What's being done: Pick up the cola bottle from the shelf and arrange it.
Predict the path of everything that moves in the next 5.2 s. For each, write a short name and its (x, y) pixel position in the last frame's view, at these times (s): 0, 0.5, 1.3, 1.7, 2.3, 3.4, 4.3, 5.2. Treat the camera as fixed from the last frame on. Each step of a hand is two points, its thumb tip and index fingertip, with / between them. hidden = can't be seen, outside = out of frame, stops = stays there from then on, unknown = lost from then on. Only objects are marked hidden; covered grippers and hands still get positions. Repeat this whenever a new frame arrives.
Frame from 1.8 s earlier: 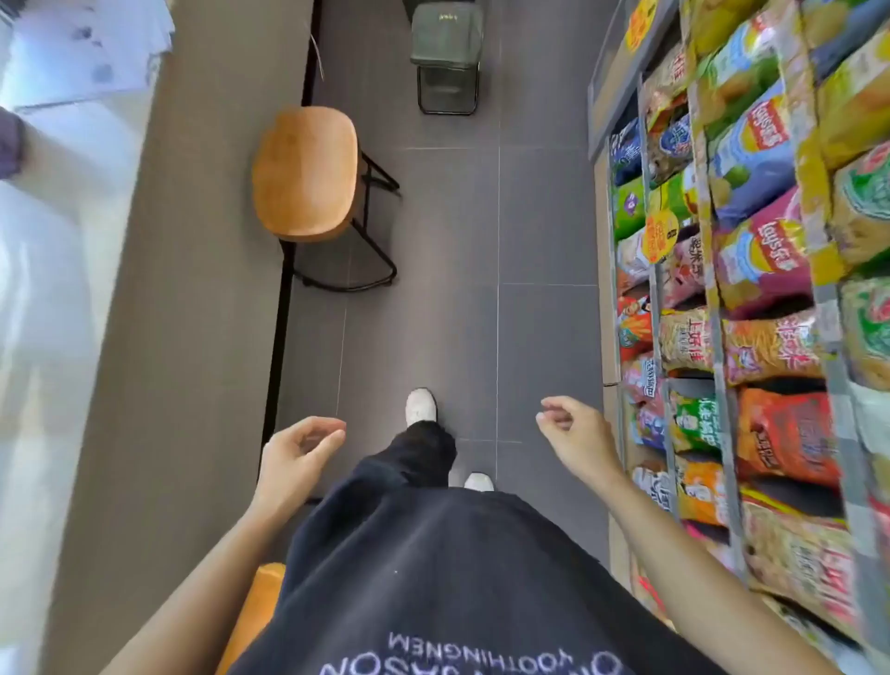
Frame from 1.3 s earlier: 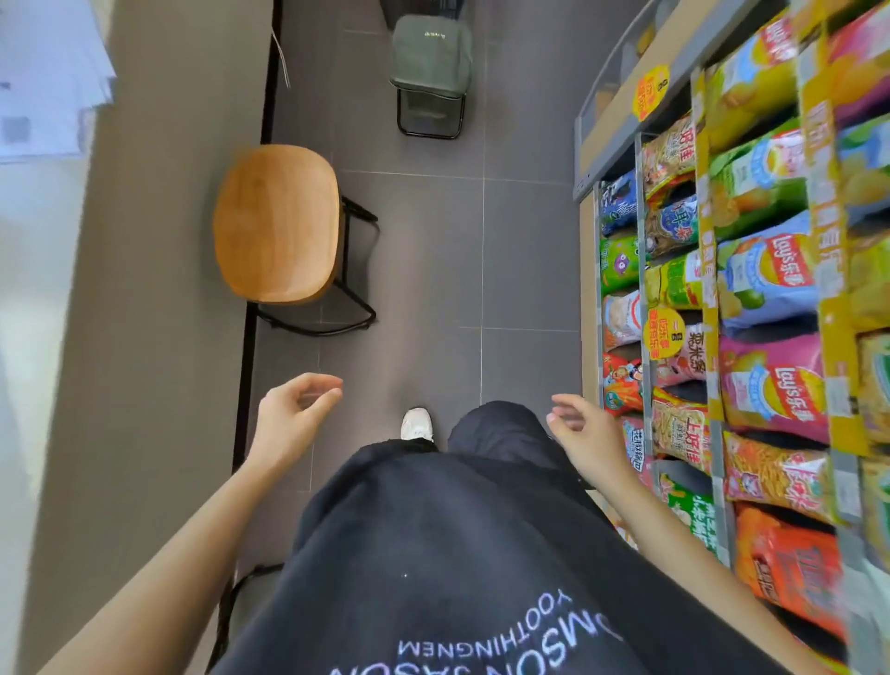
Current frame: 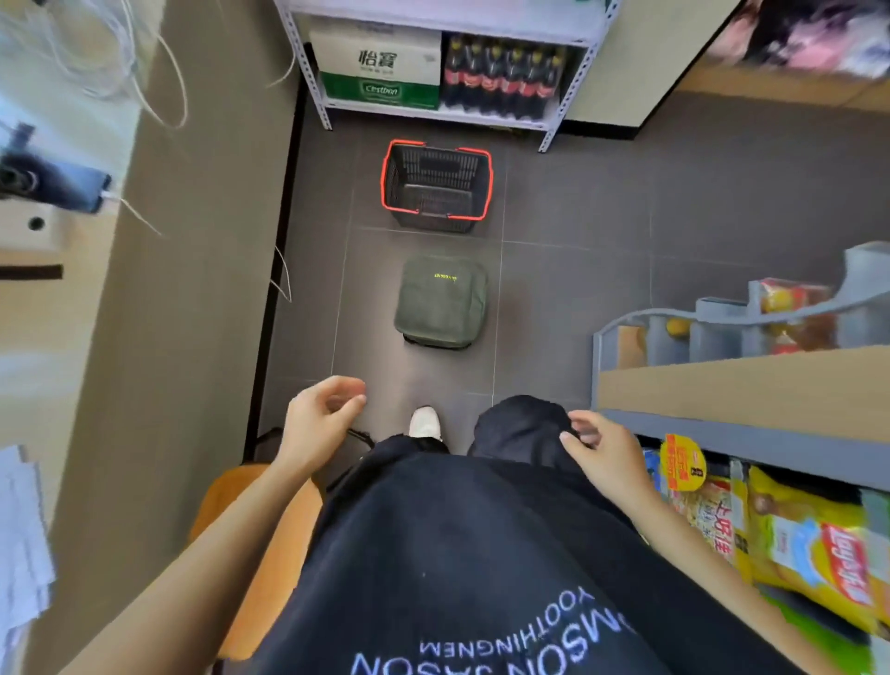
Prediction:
cola bottle with cartoon label: hidden outside outside outside outside outside (435, 24) (440, 62)
left hand: (360, 399)/(367, 392) (407, 213)/(411, 208) (356, 33)/(361, 32) (416, 62)/(423, 56) (417, 31)/(417, 23) outside outside (417, 22)/(420, 3)
right hand: (565, 439)/(568, 419) (573, 239)/(572, 231) (465, 72)/(465, 64) (483, 77)/(480, 65) (462, 46)/(467, 21) outside (436, 56)/(429, 22) (440, 84)/(446, 50)

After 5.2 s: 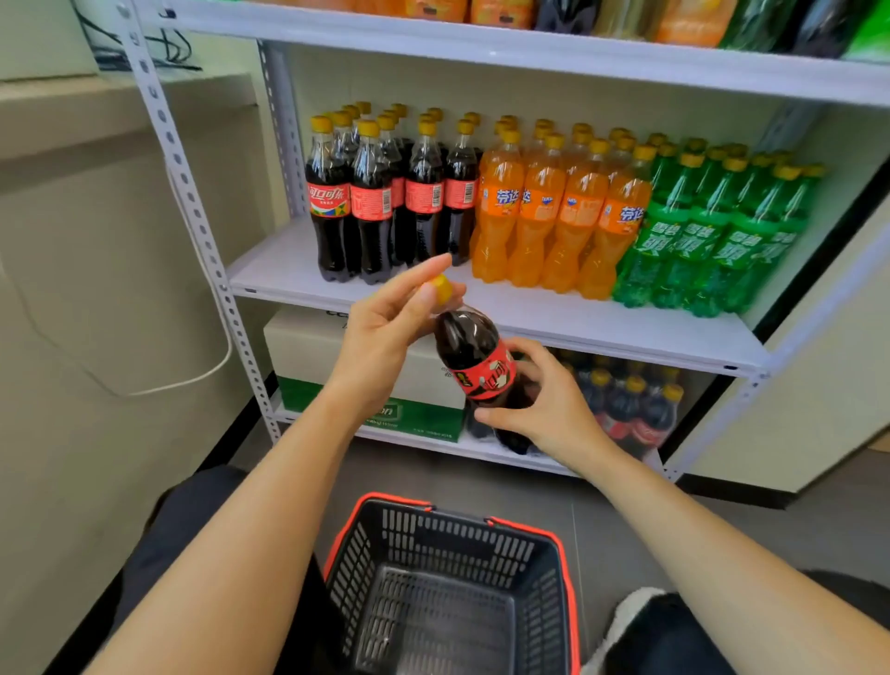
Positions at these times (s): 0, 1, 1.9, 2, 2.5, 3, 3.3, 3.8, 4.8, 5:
cola bottle with cartoon label: (483, 370) (465, 445) (476, 434) (483, 425) (515, 386) (468, 368) (455, 310) (492, 222) (529, 214) (529, 214)
cola bottle with red label and yellow cap: (371, 202) (371, 202) (371, 202) (371, 202) (371, 202) (371, 202) (371, 202) (372, 198) (472, 238) (476, 252)
left hand: (433, 286)/(445, 256) (397, 415)/(400, 423) (385, 430)/(391, 430) (381, 412)/(390, 415) (474, 369)/(442, 282) (456, 319)/(455, 285) (439, 254)/(432, 233) (400, 237)/(361, 204) (473, 292)/(462, 265) (442, 236)/(451, 227)
right hand: (475, 413)/(492, 351) (499, 493)/(512, 428) (529, 438)/(541, 400) (551, 419)/(564, 396) (596, 392)/(571, 429) (495, 419)/(488, 404) (441, 355)/(460, 298) (478, 250)/(501, 212) (466, 245)/(484, 230) (487, 250)/(475, 241)

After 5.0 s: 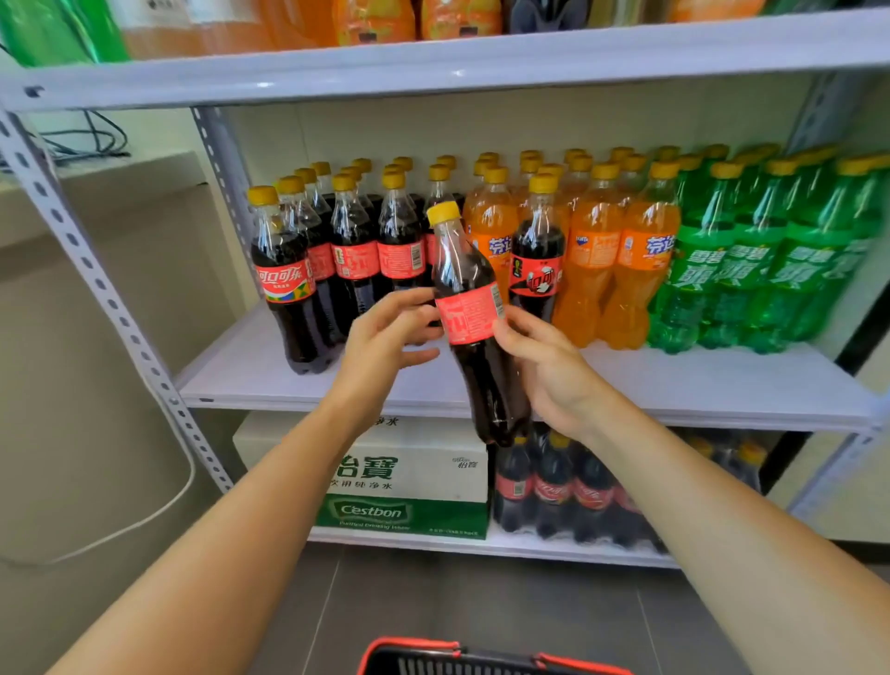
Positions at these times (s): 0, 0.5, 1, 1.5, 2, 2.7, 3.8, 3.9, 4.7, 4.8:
cola bottle with cartoon label: (537, 267) (537, 267) (537, 267) (537, 267) (537, 267) (537, 267) (460, 290) (412, 296) (266, 319) (247, 321)
cola bottle with red label and yellow cap: (476, 326) (466, 343) (470, 344) (435, 329) (445, 326) (450, 300) (183, 302) (188, 298) (177, 283) (166, 283)
left hand: (428, 312)/(438, 297) (444, 259)/(422, 228) (433, 256)/(427, 201) (410, 290)/(404, 279) (402, 303)/(408, 311) (457, 333)/(441, 278) (219, 330)/(137, 266) (221, 326)/(148, 264) (207, 340)/(175, 295) (205, 363)/(190, 319)
right hand: (489, 323)/(471, 311) (462, 362)/(469, 330) (489, 349)/(460, 339) (453, 424)/(451, 335) (520, 334)/(506, 298) (499, 350)/(483, 344) (450, 344)/(468, 311) (410, 352)/(420, 317) (281, 378)/(299, 335) (266, 379)/(285, 337)

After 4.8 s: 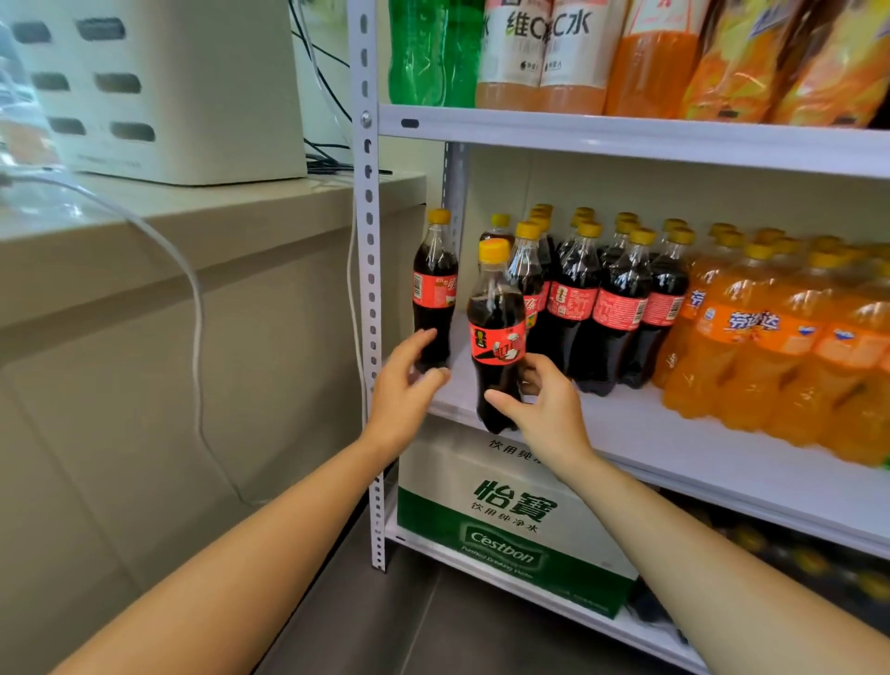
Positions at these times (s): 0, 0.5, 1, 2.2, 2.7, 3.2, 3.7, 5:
cola bottle with cartoon label: (496, 340) (388, 321) (346, 319) (442, 301) (440, 279) stops
cola bottle with red label and yellow cap: (434, 290) (434, 290) (429, 278) (460, 264) stops
cola bottle with multicolour-striped label: (528, 285) (528, 285) (528, 285) (519, 308) (558, 315) (559, 316) (598, 367) (669, 369)
left hand: (446, 367)/(433, 324) (405, 348)/(386, 311) (365, 342)/(347, 302) (453, 323)/(426, 281) (450, 295)/(426, 264) (444, 322)/(400, 288) (601, 343)/(587, 319) (673, 380)/(624, 314)
right hand: (489, 396)/(509, 360) (447, 361)/(465, 325) (418, 337)/(444, 311) (484, 343)/(532, 324) (530, 353)/(562, 319) (528, 362)/(563, 322) (576, 421)/(609, 368) (733, 431)/(720, 417)

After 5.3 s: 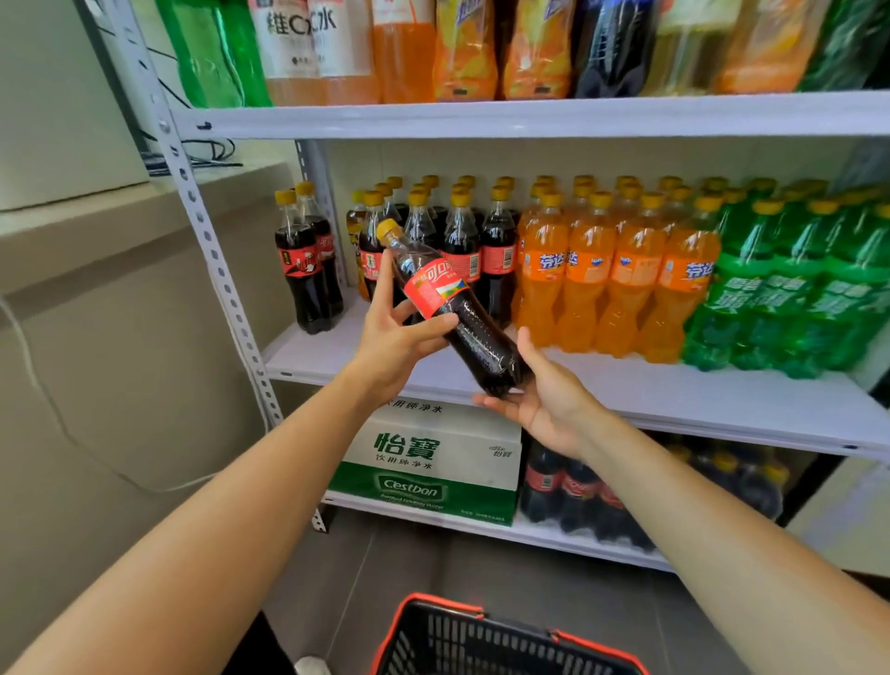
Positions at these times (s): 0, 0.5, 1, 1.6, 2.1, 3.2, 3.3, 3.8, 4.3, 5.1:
cola bottle with multicolour-striped label: (452, 306) (444, 305) (441, 326) (481, 365) (500, 389) (477, 377) (481, 373) (511, 342) (513, 344) (443, 325)
left hand: (454, 327)/(395, 254) (430, 291)/(417, 271) (420, 274)/(424, 256) (472, 314)/(480, 290) (469, 325)/(475, 300) (442, 308)/(426, 279) (450, 329)/(450, 309) (475, 407)/(480, 381) (471, 365)/(467, 323) (452, 394)/(433, 328)
right hand: (512, 331)/(482, 348) (500, 335)/(471, 354) (466, 413)/(484, 374) (473, 380)/(495, 332) (481, 405)/(510, 354) (466, 376)/(482, 340) (477, 364)/(486, 343) (535, 314)/(523, 320) (557, 318)/(539, 331) (433, 333)/(465, 301)

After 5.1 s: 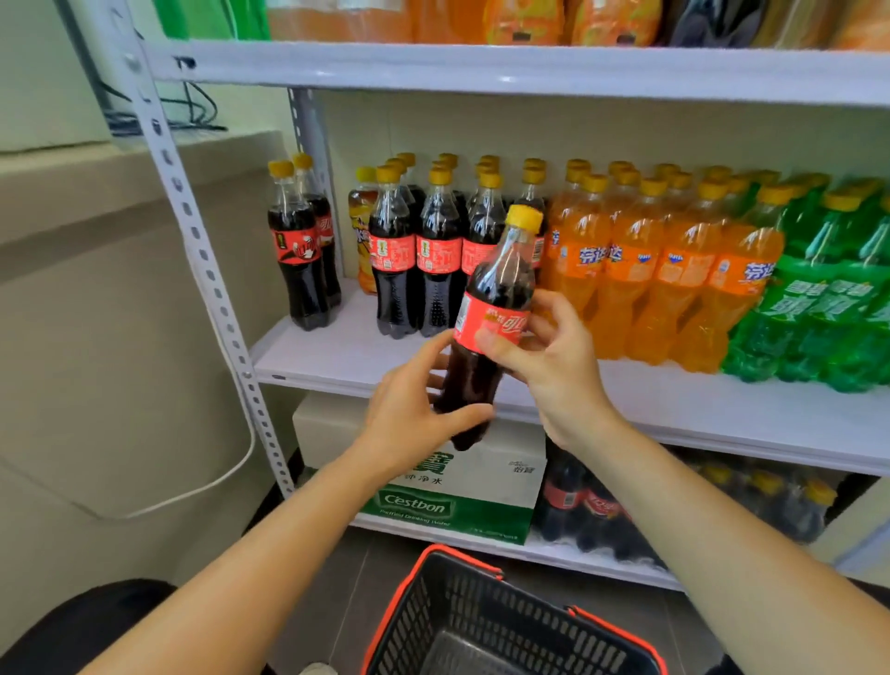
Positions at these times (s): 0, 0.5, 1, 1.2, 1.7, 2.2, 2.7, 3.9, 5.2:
cola bottle with multicolour-striped label: (491, 327) (318, 275) (277, 251) (267, 253) (270, 259) stops
cola bottle with red label and yellow cap: (392, 252) (392, 252) (392, 252) (390, 258) (393, 278) (429, 330) (444, 342) (486, 382) (466, 351)
left hand: (492, 410)/(468, 329) (347, 332)/(310, 286) (304, 307)/(251, 271) (297, 310)/(243, 284) (391, 327)/(348, 275) (409, 378)/(399, 321) (409, 368)/(405, 317) (470, 416)/(483, 397) (440, 329)/(427, 299)
right hand: (476, 336)/(509, 299) (390, 232)/(405, 200) (374, 197)/(392, 161) (369, 192)/(391, 172) (388, 212)/(387, 181) (483, 311)/(489, 270) (532, 323)/(530, 306) (557, 296)/(563, 265) (514, 399)/(474, 398)

